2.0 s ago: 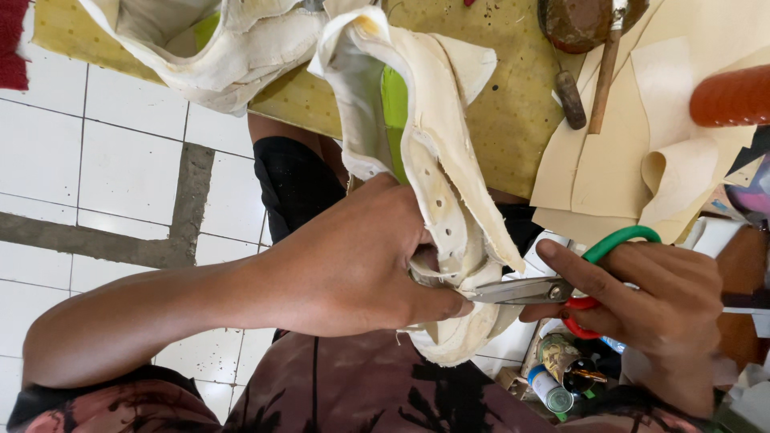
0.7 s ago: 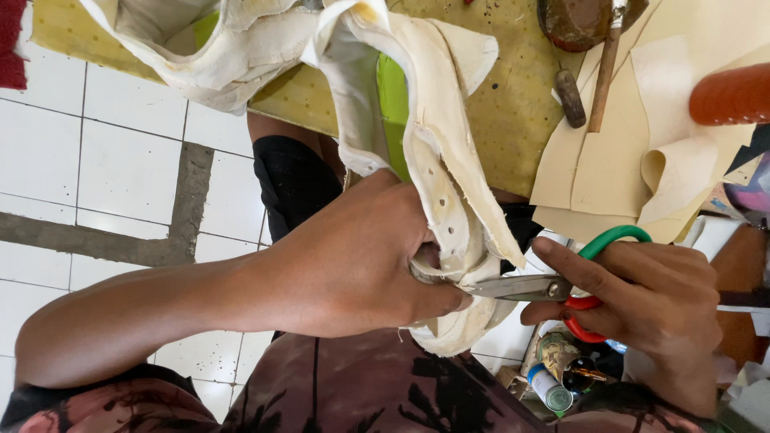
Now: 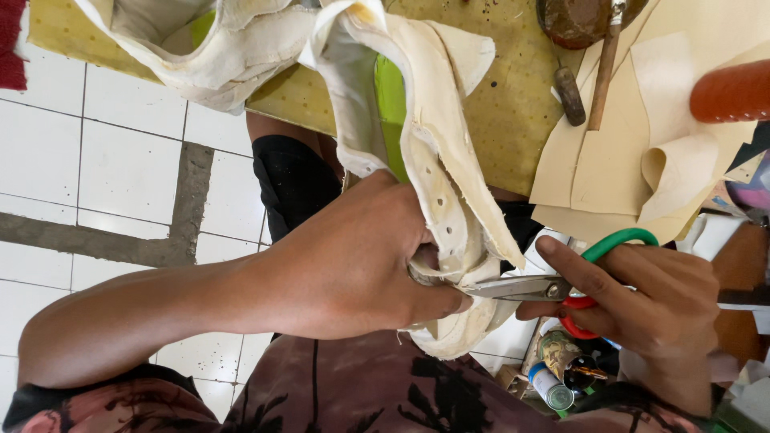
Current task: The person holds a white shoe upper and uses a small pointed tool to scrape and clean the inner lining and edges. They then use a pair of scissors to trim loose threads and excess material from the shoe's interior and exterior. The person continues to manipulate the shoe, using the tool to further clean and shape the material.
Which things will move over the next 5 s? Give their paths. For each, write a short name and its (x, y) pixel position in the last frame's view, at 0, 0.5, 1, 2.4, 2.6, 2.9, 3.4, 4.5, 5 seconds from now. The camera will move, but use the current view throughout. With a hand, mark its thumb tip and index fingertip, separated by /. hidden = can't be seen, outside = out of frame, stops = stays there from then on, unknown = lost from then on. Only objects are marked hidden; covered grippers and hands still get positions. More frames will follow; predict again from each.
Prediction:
white shoe upper: (436, 174) (434, 175) (430, 169) (355, 195) (392, 176) (404, 185) (358, 200) (354, 133) (366, 127)
scissors with red and green handles: (553, 289) (550, 288) (545, 285) (537, 289) (499, 294) (512, 321) (609, 247) (546, 151) (525, 108)
awl with wooden handle: (569, 95) (569, 95) (569, 95) (569, 95) (569, 95) (569, 95) (569, 95) (569, 95) (568, 71)
left hand: (465, 305)/(418, 290) (464, 300)/(417, 287) (464, 297)/(444, 285) (420, 249)/(446, 245) (437, 235)/(440, 177) (447, 226)/(451, 274) (478, 258)/(497, 217) (433, 167)/(427, 191) (444, 184)/(437, 191)
right hand: (523, 306)/(548, 246) (522, 305)/(543, 246) (514, 314)/(532, 243) (490, 333)/(514, 266) (518, 360)/(458, 308) (492, 361)/(485, 306) (511, 239)/(582, 231) (542, 193)/(557, 162) (567, 119)/(568, 82)

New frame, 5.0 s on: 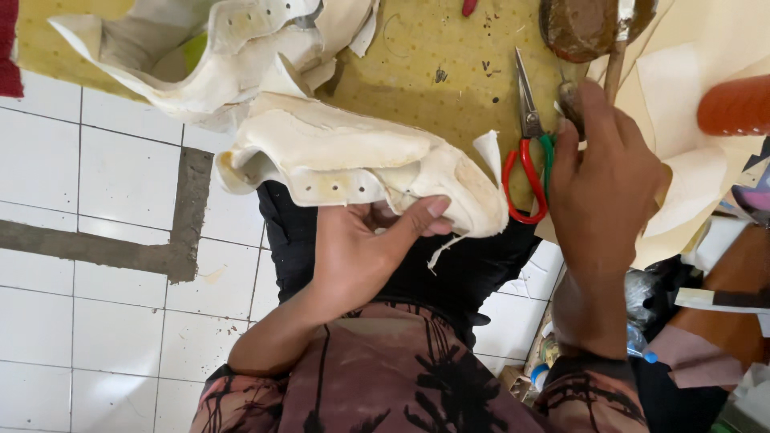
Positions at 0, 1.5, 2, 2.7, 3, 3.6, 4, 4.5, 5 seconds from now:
white shoe upper: (361, 154) (331, 237) (324, 233) (337, 209) (339, 208) (346, 196) (343, 183) (337, 181) (328, 209)
awl with wooden handle: (569, 102) (521, 320) (513, 330) (485, 327) (486, 329) (495, 319) (498, 307) (496, 304) (516, 269)
left hand: (443, 212)/(436, 217) (429, 290)/(450, 276) (422, 306)/(452, 294) (458, 316)/(455, 290) (459, 316)/(463, 272) (458, 306)/(460, 268) (447, 282)/(444, 261) (444, 266)/(436, 244) (439, 263)/(430, 226)
right hand: (569, 137)/(569, 100) (526, 318)/(504, 283) (532, 327)/(501, 291) (495, 325)/(490, 296) (507, 334)/(490, 298) (506, 323)/(489, 287) (483, 307)/(467, 277) (478, 312)/(469, 263) (469, 251)/(491, 239)

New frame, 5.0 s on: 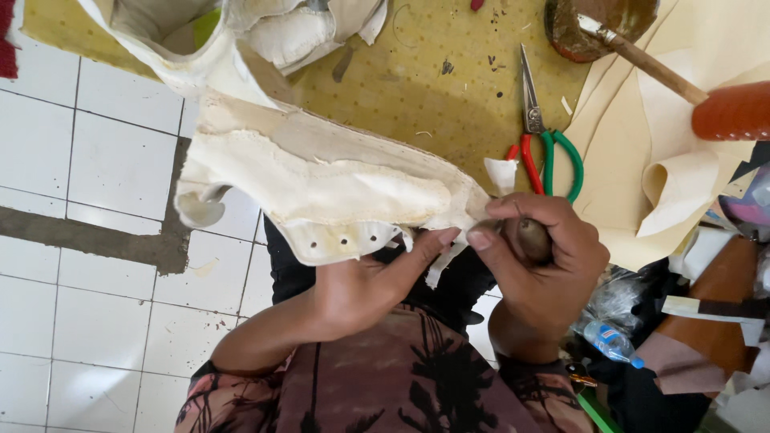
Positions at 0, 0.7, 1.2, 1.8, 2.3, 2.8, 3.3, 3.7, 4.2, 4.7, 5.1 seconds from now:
white shoe upper: (337, 186) (346, 236) (354, 231) (343, 239) (352, 230) (357, 208) (404, 181) (415, 176) (403, 188) (414, 174) (420, 169)
awl with wooden handle: (532, 238) (546, 247) (549, 247) (548, 247) (548, 250) (539, 242) (573, 259) (577, 245) (578, 249) (577, 231) (538, 225)
left hand: (444, 247)/(437, 208) (444, 263)/(456, 248) (415, 256)/(455, 249) (403, 247)/(447, 241) (420, 249)/(463, 241) (444, 244)/(465, 197) (466, 226)/(468, 251) (451, 209)/(462, 233) (468, 229)/(479, 227) (476, 243)/(462, 273) (447, 242)/(450, 252)
right hand: (476, 234)/(498, 222) (476, 252)/(510, 224) (478, 248)/(513, 229) (479, 254)/(506, 229) (478, 245)/(506, 221) (474, 227)/(501, 215) (514, 232)/(538, 240) (518, 218)/(546, 227) (525, 222)/(552, 234) (519, 205)/(547, 216) (476, 207)/(524, 186)

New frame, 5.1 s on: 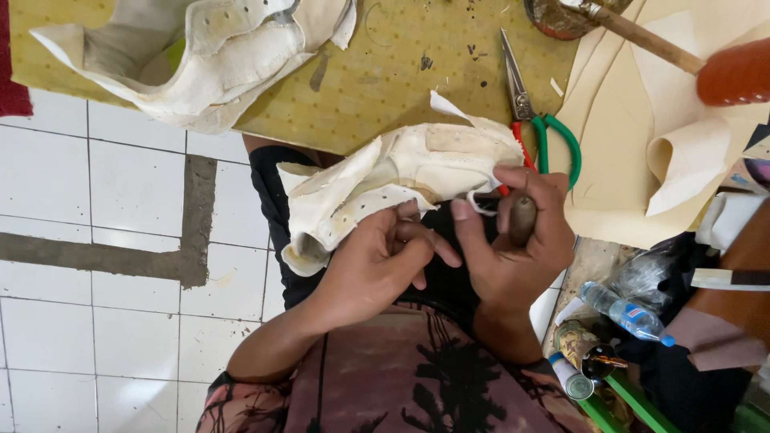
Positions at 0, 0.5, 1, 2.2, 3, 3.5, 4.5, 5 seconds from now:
white shoe upper: (397, 172) (406, 184) (389, 200) (385, 208) (373, 222) (354, 231) (350, 217) (354, 217)
awl with wooden handle: (522, 219) (535, 239) (554, 286) (555, 300) (548, 300) (532, 306) (540, 303) (534, 308)
left hand: (433, 243)/(438, 253) (450, 232)/(454, 280) (474, 256)/(460, 229) (473, 262)/(454, 250) (469, 270)/(465, 233) (465, 278)/(453, 234) (467, 267)/(467, 233) (461, 260)/(446, 209)
right hand: (458, 206)/(504, 180) (455, 253)/(506, 192) (502, 257)/(510, 246) (506, 263)/(509, 255) (496, 257)/(508, 254) (483, 267)/(491, 248) (482, 260)/(488, 242) (479, 261)/(489, 245)

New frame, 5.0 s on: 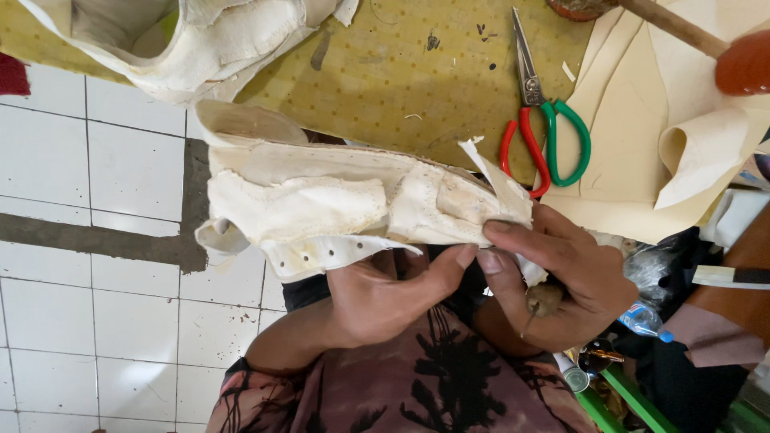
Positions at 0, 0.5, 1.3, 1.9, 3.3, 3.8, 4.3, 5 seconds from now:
white shoe upper: (357, 202) (371, 195) (368, 217) (351, 215) (352, 235) (347, 243) (318, 249) (312, 248)
awl with wooden handle: (543, 300) (552, 287) (549, 285) hidden (493, 265) (500, 265) (482, 240) (471, 237)
left hand: (468, 249)/(453, 196) (467, 242)/(460, 223) (446, 270)/(471, 251) (452, 255)/(469, 273) (430, 274)/(457, 258) (444, 273)/(460, 263) (445, 251)/(445, 242) (436, 245)/(438, 236)
right hand: (487, 250)/(498, 234) (493, 243)/(507, 228) (495, 251)/(507, 227) (494, 265)/(493, 232) (487, 269)/(496, 236) (512, 278)/(501, 243) (507, 238)/(488, 223) (489, 244)/(479, 220)

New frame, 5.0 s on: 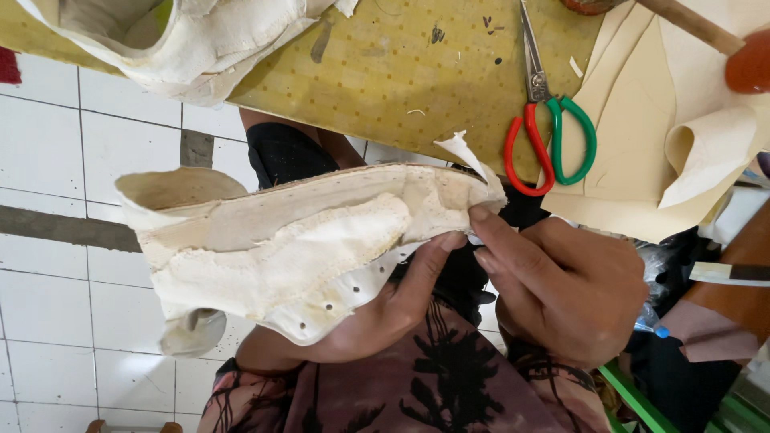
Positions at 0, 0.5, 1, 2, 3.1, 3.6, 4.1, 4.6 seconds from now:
white shoe upper: (313, 249) (361, 236) (355, 217) (363, 209) (355, 219) (355, 219) (363, 218) (363, 215)
awl with wooden handle: (476, 239) (481, 274) (480, 252) (486, 254) (484, 261) (521, 280) (539, 288) (557, 281)
left hand: (440, 246)/(443, 239) (442, 277)/(461, 244) (458, 253)/(478, 261) (470, 252)/(453, 297) (469, 263)/(469, 231) (464, 260)/(462, 231) (469, 265)/(452, 244) (474, 274)/(462, 237)
right hand: (494, 246)/(485, 222) (510, 283)/(480, 255) (500, 250)/(505, 245) (501, 264)/(508, 244) (500, 257)/(502, 250) (500, 276)/(506, 248) (491, 251)/(510, 253) (505, 264)/(515, 259)

